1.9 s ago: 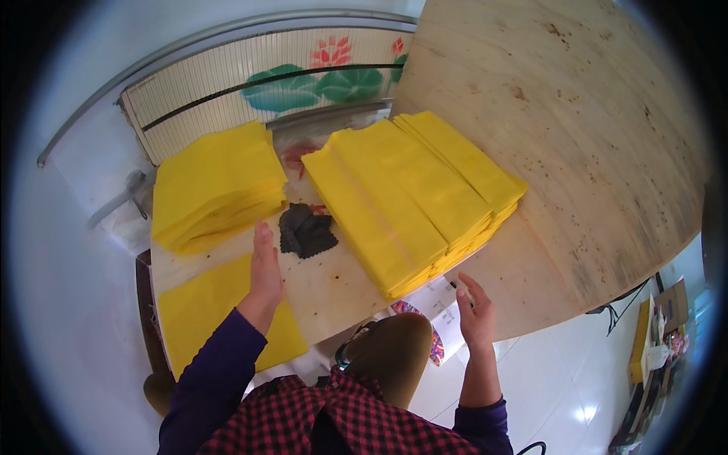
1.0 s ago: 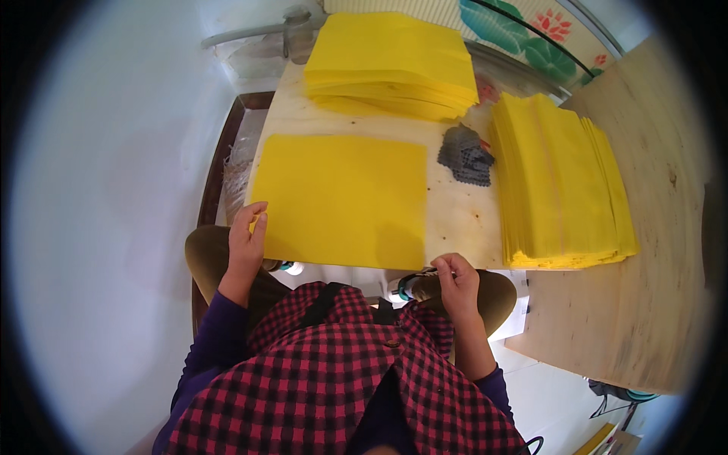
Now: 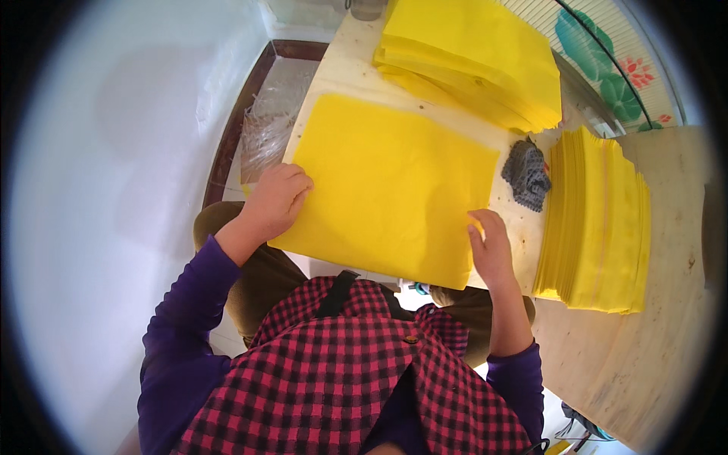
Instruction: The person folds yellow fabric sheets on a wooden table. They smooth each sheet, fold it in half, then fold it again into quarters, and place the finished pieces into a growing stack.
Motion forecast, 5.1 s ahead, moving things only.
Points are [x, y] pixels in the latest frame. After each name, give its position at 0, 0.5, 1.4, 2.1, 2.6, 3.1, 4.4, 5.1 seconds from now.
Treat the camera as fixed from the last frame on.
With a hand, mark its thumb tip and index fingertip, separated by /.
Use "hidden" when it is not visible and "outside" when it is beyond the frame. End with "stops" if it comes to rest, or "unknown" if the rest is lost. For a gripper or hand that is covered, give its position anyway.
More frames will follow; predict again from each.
left hand: [304, 193]/[307, 188] [301, 189]/[308, 181] [298, 169]/[303, 161] [286, 174]/[294, 165] [287, 208]/[295, 189] [285, 195]/[288, 167] [424, 215]/[436, 185] [426, 228]/[439, 198]
right hand: [474, 223]/[475, 210] [472, 225]/[475, 209] [464, 225]/[467, 209] [461, 236]/[468, 217] [522, 296]/[534, 289] [518, 308]/[529, 302] [490, 312]/[504, 300] [522, 178]/[528, 178]

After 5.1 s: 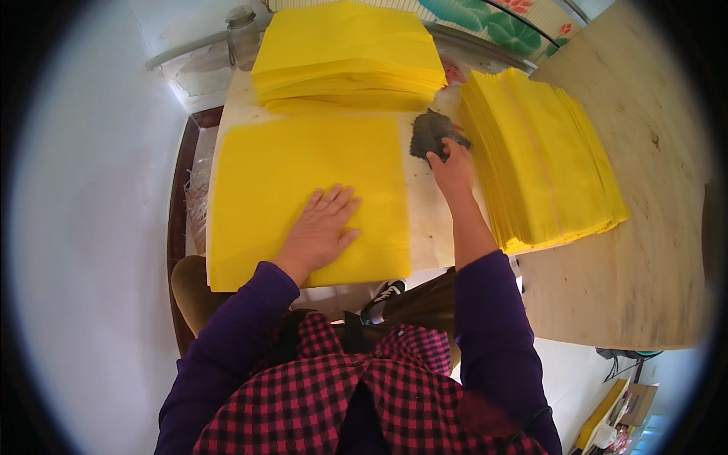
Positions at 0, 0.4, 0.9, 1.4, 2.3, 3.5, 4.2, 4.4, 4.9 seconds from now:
left hand: [353, 232]/[355, 199] [355, 231]/[357, 200] [353, 229]/[356, 197] [353, 224]/[357, 191] [195, 222]/[201, 201] [188, 228]/[209, 210] [271, 236]/[273, 211] [346, 245]/[354, 220] [361, 249]/[369, 226]
right hand: [437, 149]/[444, 147] [449, 143]/[450, 157] [441, 218]/[437, 214] [412, 229]/[415, 206] unknown

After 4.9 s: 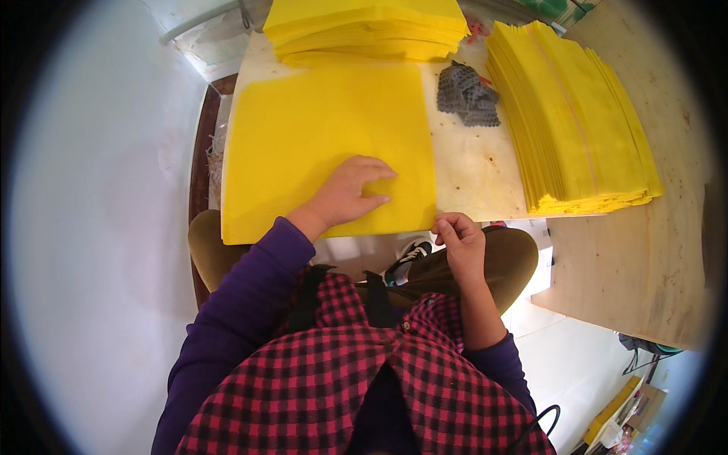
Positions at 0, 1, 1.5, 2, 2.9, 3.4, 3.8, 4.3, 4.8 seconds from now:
right hand: [441, 221]/[436, 218] [464, 138]/[468, 125] [429, 211]/[443, 172] [429, 204]/[440, 166] [443, 187]/[444, 171] [446, 187]/[445, 172] [448, 188]/[447, 174] [448, 186]/[446, 173] [445, 191]/[447, 177]

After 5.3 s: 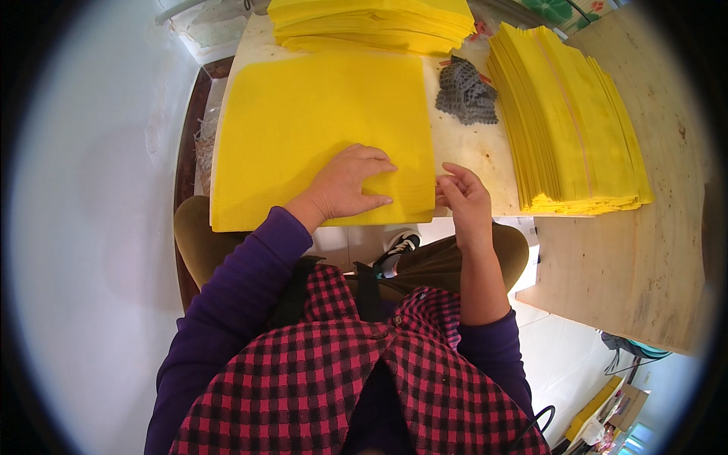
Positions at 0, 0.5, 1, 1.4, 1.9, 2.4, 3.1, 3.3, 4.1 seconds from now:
thin bunch of yellow fabric sheets: [325, 139] [324, 138] [324, 137] [326, 137] [319, 137] [321, 132] [309, 137] stops
left hand: [386, 200]/[391, 169] [386, 211]/[396, 161] [377, 185]/[385, 169] [376, 181]/[382, 166] [381, 193]/[390, 168] [258, 207]/[275, 170] [228, 193]/[219, 168] [229, 196]/[225, 175] [235, 183]/[239, 155]
right hand: [442, 179]/[443, 165] [429, 168]/[426, 155] [443, 151]/[435, 147] [443, 172]/[444, 160] [419, 170]/[412, 159] [421, 174]/[417, 162] [424, 175]/[423, 163] [424, 176]/[425, 157] [426, 180]/[428, 157]

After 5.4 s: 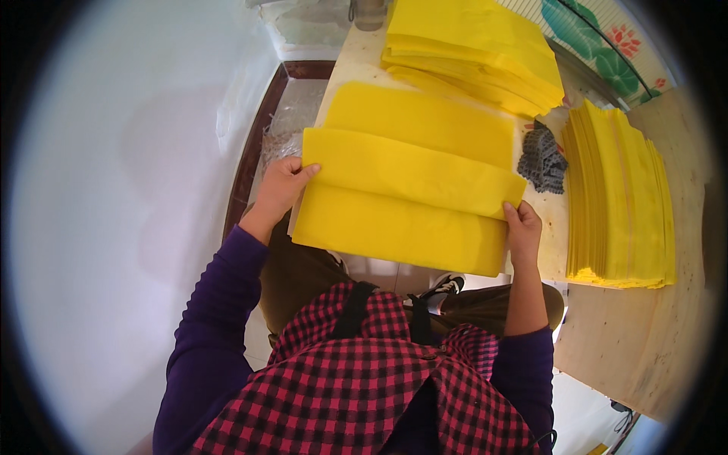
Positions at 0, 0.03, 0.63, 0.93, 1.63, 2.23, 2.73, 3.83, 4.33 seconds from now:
thin bunch of yellow fabric sheets: [412, 157] [412, 157] [416, 152] [418, 151] [421, 149] [420, 149] [419, 149] [419, 149] [428, 151]
left hand: [316, 167]/[313, 173] [316, 167]/[312, 174] [318, 164]/[307, 172] [318, 164]/[308, 169] [318, 163]/[310, 167] [316, 165]/[310, 168] [452, 218]/[455, 183] [371, 180]/[363, 145] [323, 180]/[318, 153]
right hand: [506, 203]/[504, 207] [505, 201]/[504, 209] [500, 206]/[510, 197] [501, 209]/[513, 198] [361, 203]/[381, 159] [458, 202]/[490, 178] [456, 200]/[488, 177] [454, 212]/[481, 183] [475, 220]/[487, 196]

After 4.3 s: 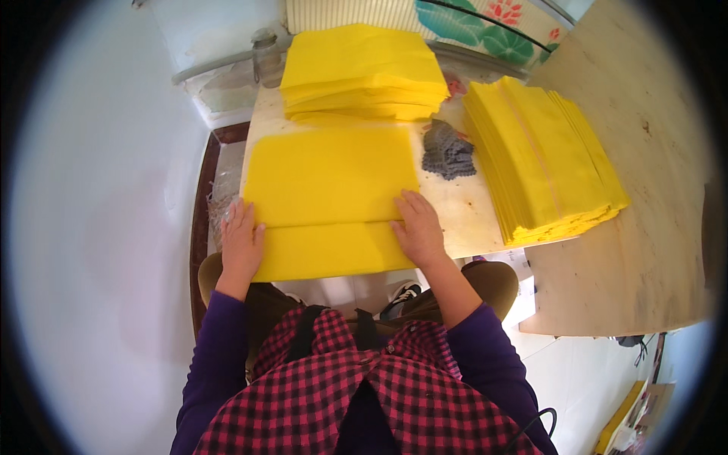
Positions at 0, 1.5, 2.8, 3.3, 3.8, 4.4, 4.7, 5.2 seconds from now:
thin bunch of yellow fabric sheets: [332, 177] [323, 179] [328, 196] [327, 197] [326, 196] [328, 207] [328, 211] [324, 214]
left hand: [258, 227]/[249, 205] [244, 217]/[239, 213] [240, 216]/[240, 213] [252, 182]/[253, 178] [247, 185]/[249, 181] [249, 207]/[246, 204] [247, 211]/[247, 208] [238, 210]/[244, 208]
right hand: [395, 224]/[399, 200] [424, 211]/[424, 219] [423, 197]/[421, 203] [408, 167]/[411, 168] [410, 166]/[409, 164] [416, 188]/[415, 183] [424, 186]/[419, 185] [428, 187]/[421, 184]

